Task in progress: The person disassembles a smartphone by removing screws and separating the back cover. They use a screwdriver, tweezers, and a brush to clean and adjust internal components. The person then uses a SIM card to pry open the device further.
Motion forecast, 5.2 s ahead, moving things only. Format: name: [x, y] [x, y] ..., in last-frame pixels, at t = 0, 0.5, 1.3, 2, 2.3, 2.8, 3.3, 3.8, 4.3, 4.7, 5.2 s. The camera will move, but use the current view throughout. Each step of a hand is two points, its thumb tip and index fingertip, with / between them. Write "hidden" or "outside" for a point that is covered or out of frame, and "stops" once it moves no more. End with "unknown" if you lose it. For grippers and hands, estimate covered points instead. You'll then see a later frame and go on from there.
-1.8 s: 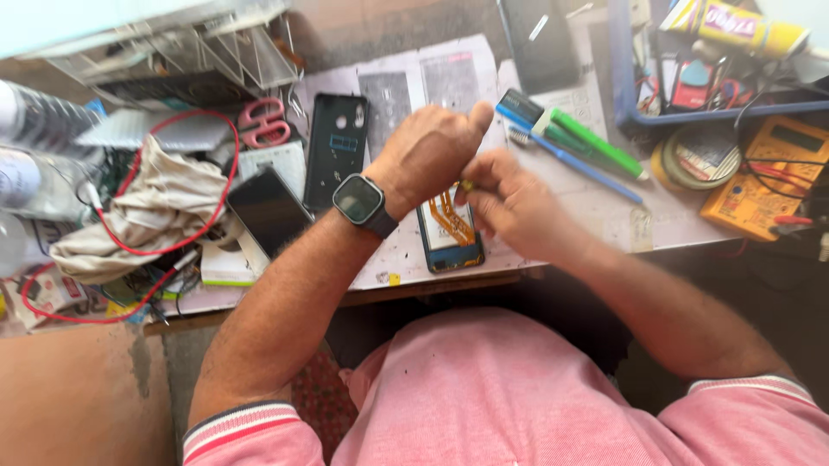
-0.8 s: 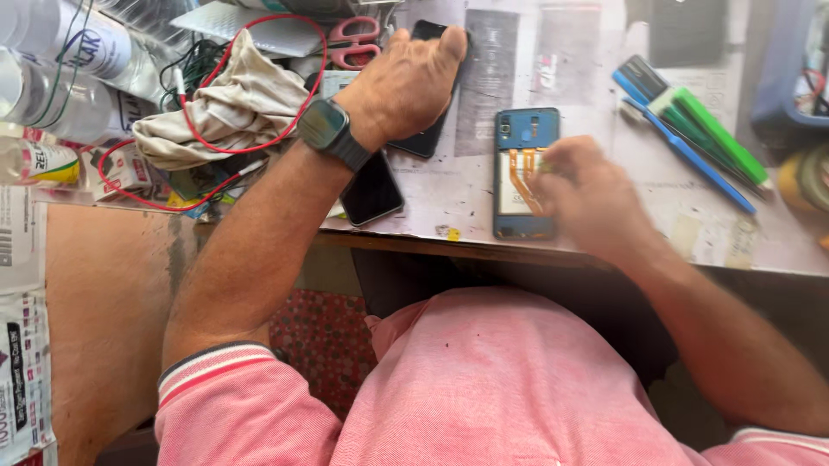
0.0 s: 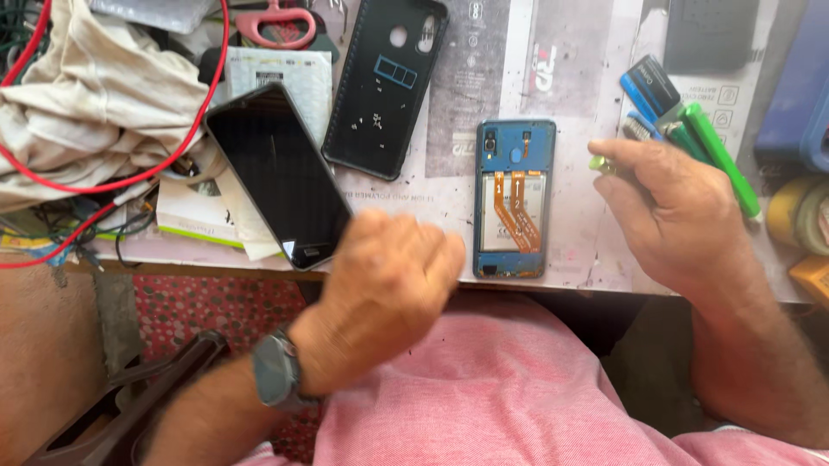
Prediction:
opened smartphone with orange flex cables: [513, 198] [513, 198] [528, 184] [517, 187] [530, 191] [591, 191] [604, 206] [567, 177] [569, 198] [587, 236] [580, 239]
small lime-green screwdriver: [601, 164] [590, 221] [546, 226] [601, 188] [639, 172] [681, 170] stops
small fingerprint sensor with flex cable: [516, 154] [516, 154] [535, 135] [522, 128] [537, 133] [540, 133] [544, 132] [548, 131] hidden hidden hidden
left hand: [452, 260]/[443, 266] [476, 286]/[476, 224] [514, 272]/[456, 176] [513, 210]/[531, 187] [522, 220]/[541, 188] [566, 209]/[532, 156] [530, 170]/[537, 132] [526, 162]/[530, 114] [532, 181]/[545, 135] [571, 220]/[571, 200] [575, 230]/[571, 202]
right hand: [600, 181]/[602, 145] [596, 231]/[587, 205] [543, 271]/[572, 219] [672, 228]/[672, 222] [663, 230]/[696, 185] [630, 276]/[538, 190] [705, 254]/[545, 218] [549, 263]/[608, 130] [609, 234]/[522, 205] [613, 293]/[558, 178] [599, 290]/[563, 179]

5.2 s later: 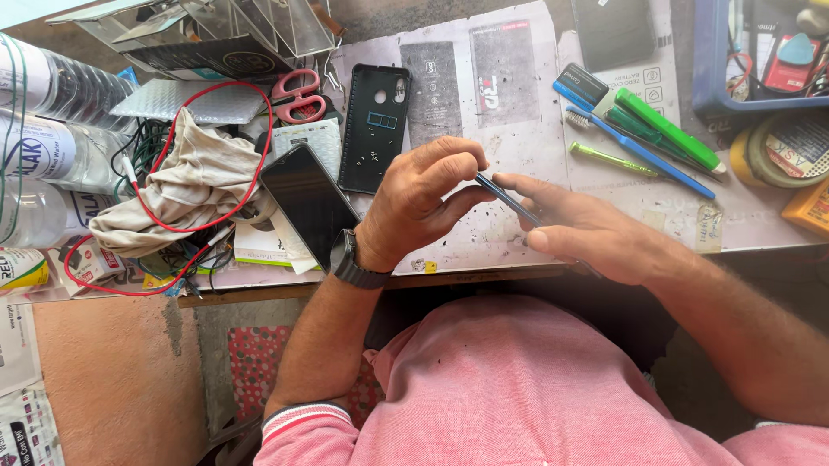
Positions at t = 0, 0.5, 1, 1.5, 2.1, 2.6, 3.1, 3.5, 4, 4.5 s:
opened smartphone with orange flex cables: [525, 214] [520, 211] [528, 205] [546, 214] [537, 198] [553, 225] [559, 219] [559, 216] [561, 187] [556, 200]
small fingerprint sensor with flex cable: hidden hidden hidden hidden hidden hidden hidden hidden [528, 156] [503, 150]
left hand: [497, 198]/[476, 174] [499, 197]/[472, 176] [505, 180]/[492, 165] [550, 219]/[523, 191] [567, 249]/[564, 243] [566, 236]/[550, 223] [534, 209]/[504, 173] [538, 206]/[497, 171] [498, 146]/[479, 128] [509, 158]/[507, 143]
right hand: [535, 241]/[505, 175] [529, 236]/[504, 179] [529, 226]/[504, 172] [551, 180]/[510, 165] [548, 165]/[511, 151] [540, 195]/[506, 164] [566, 237]/[506, 174] [577, 237]/[509, 175] [601, 168]/[518, 187] [598, 178]/[505, 193]

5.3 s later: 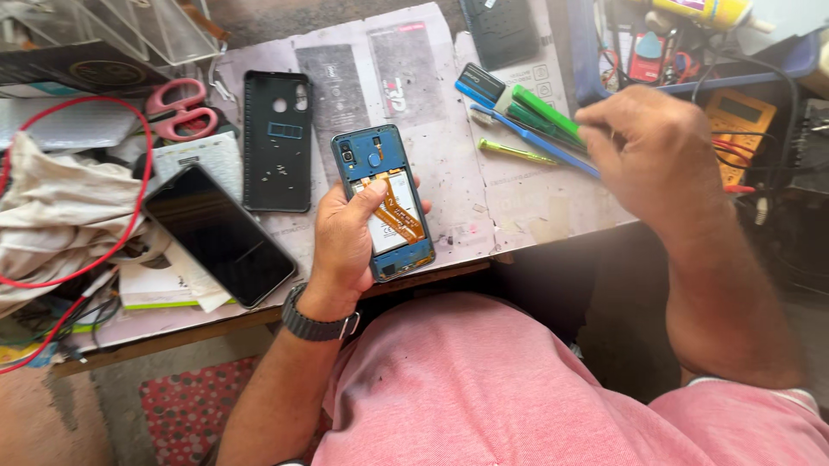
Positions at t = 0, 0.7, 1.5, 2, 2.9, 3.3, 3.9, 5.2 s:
opened smartphone with orange flex cables: [383, 203] [389, 205] [386, 209] [387, 208] [265, 172] [232, 147] [420, 199] [445, 214]
metal tweezers: hidden hidden [457, 146] [458, 139] [493, 113] [564, 121] hidden [564, 125]
small fingerprint sensor with flex cable: [374, 158] [388, 161] [386, 165] [386, 163] hidden hidden [259, 165] [259, 165]
left hand: [379, 182]/[397, 168] [385, 192]/[389, 167] [371, 179]/[386, 172] [371, 181]/[387, 168] [256, 169]/[246, 166] [223, 137]/[220, 116] [417, 194]/[411, 169] [409, 194]/[389, 170]
right hand: [578, 131]/[582, 126] [560, 141]/[559, 145] [442, 148]/[445, 138] [445, 142]/[449, 134] [499, 124]/[483, 114] [561, 138]/[555, 118] [511, 156]/[516, 125] [461, 248]/[411, 176]

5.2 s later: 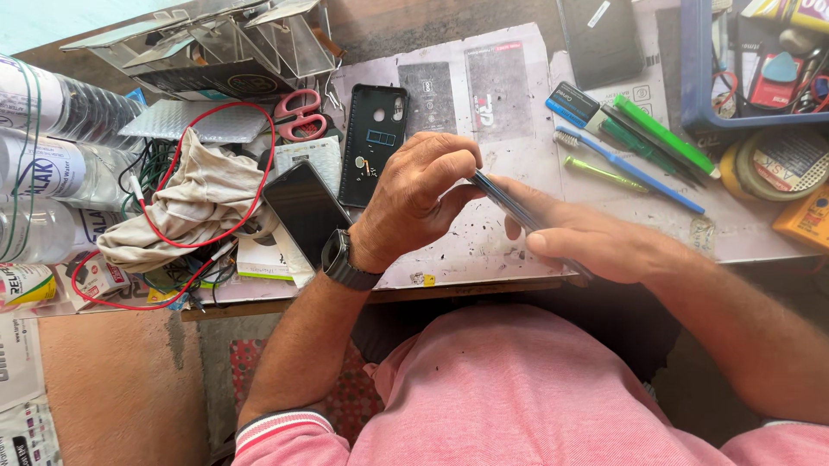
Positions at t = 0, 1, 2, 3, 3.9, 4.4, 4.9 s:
opened smartphone with orange flex cables: [521, 216] [521, 222] [532, 244] [492, 180] [518, 208] [520, 212] [525, 217]
left hand: [488, 194]/[474, 169] [486, 192]/[472, 187] [497, 220]/[478, 204] [538, 282]/[558, 270] [505, 226]/[467, 197] [513, 223]/[479, 196] [526, 228]/[483, 200]
right hand: [532, 249]/[493, 180] [529, 250]/[498, 183] [553, 266]/[496, 210] [511, 254]/[495, 186] [527, 214]/[494, 169] [535, 257]/[485, 177] [540, 261]/[485, 179]

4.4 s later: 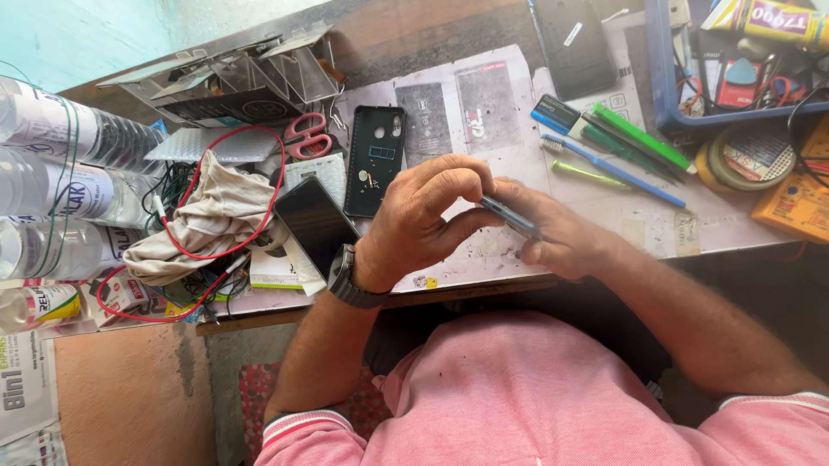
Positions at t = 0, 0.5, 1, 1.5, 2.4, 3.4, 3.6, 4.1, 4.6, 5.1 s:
opened smartphone with orange flex cables: [510, 216] [515, 221] [509, 218] [512, 222] [507, 220] [500, 206] [500, 205] [531, 228] [521, 227] [521, 221]
left hand: [503, 224]/[471, 199] [516, 229]/[475, 203] [515, 225]/[481, 205] [522, 228]/[485, 204] [541, 234]/[492, 205] [497, 212]/[478, 186] [498, 206]/[485, 182] [488, 194]/[488, 187] [510, 228]/[507, 201] [547, 265]/[528, 237]
right hand: [527, 257]/[478, 189] [531, 260]/[478, 191] [528, 254]/[479, 200] [519, 255]/[478, 190] [494, 250]/[470, 186] [494, 238]/[472, 195] [482, 232]/[466, 190] [516, 185]/[473, 184] [518, 170]/[479, 171] [516, 179]/[481, 170]

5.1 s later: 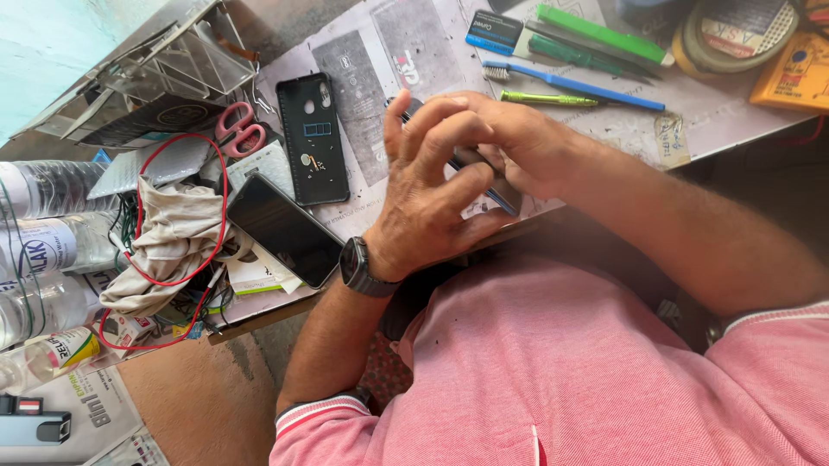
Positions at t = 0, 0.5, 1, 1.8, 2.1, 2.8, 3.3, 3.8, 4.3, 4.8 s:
opened smartphone with orange flex cables: [477, 171] [440, 136] [436, 130] [423, 132] [424, 130] [425, 125] [438, 117] [440, 123] [444, 121] [453, 114]
blue phone midframe: hidden hidden hidden hidden hidden hidden hidden [429, 120] [421, 126] [390, 134]
left hand: [516, 214]/[485, 189] [505, 214]/[497, 213] [475, 223]/[489, 215] [466, 205]/[473, 216] [463, 206]/[469, 220] [462, 214]/[463, 218] [471, 238]/[478, 234] [418, 85]/[384, 67] [404, 88]/[386, 56] [352, 100]/[383, 92]
right hand: [460, 124]/[424, 121] [441, 139]/[423, 106] [427, 126]/[421, 111] [417, 107]/[412, 116] [418, 102]/[413, 129] [423, 93]/[407, 128] [443, 85]/[417, 117] [436, 103]/[410, 87] [445, 104]/[408, 84] [477, 102]/[416, 104]

